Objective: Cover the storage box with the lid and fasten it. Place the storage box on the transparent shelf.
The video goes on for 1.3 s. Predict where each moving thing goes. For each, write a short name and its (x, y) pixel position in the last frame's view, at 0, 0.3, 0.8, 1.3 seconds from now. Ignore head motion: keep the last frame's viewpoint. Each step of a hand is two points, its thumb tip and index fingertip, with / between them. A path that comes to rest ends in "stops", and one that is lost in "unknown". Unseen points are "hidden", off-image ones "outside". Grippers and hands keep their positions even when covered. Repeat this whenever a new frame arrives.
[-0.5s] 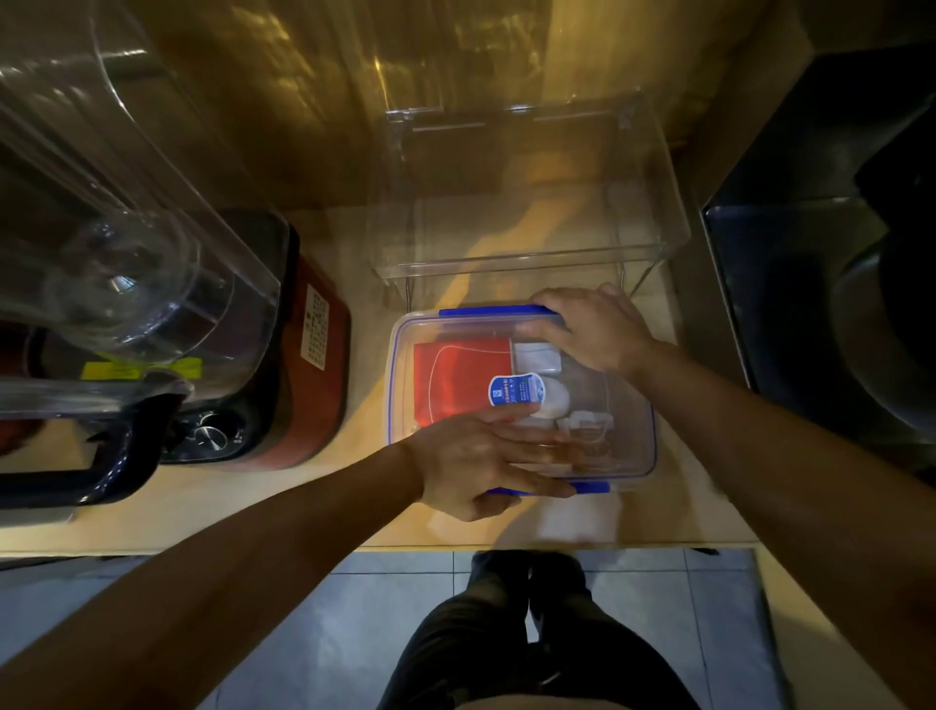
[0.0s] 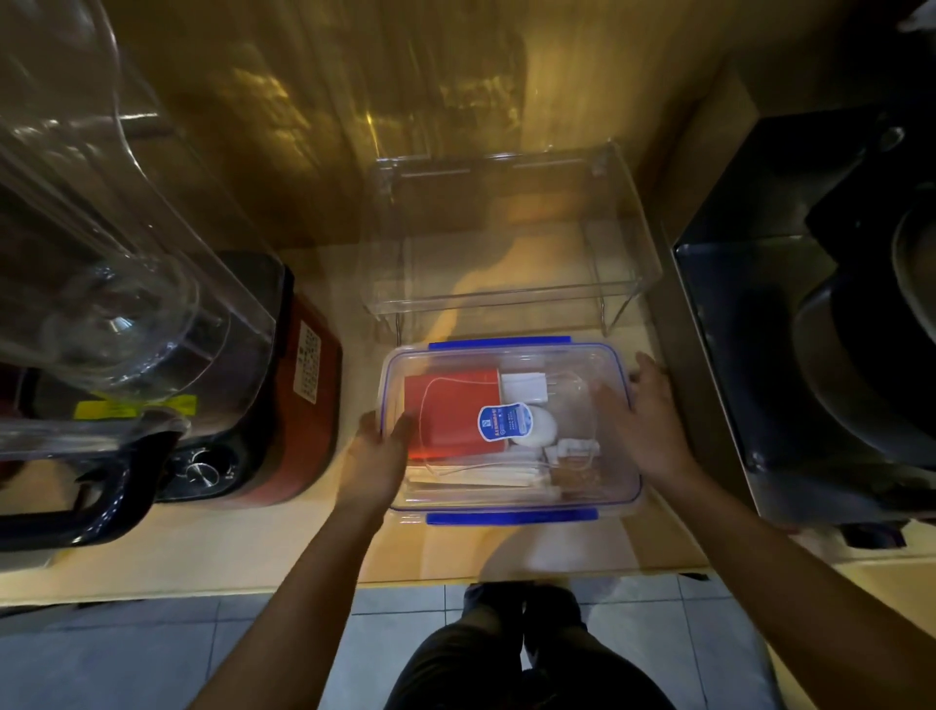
clear plastic storage box with blue-clip lid: (507, 430) (511, 430) (528, 419) (510, 197)
left hand: (415, 402)/(391, 404) (403, 422)/(399, 440) (360, 432)/(360, 433) (359, 194)/(362, 197)
right hand: (587, 379)/(611, 359) (601, 396)/(600, 410) (661, 374)/(651, 383) (645, 151)/(642, 161)

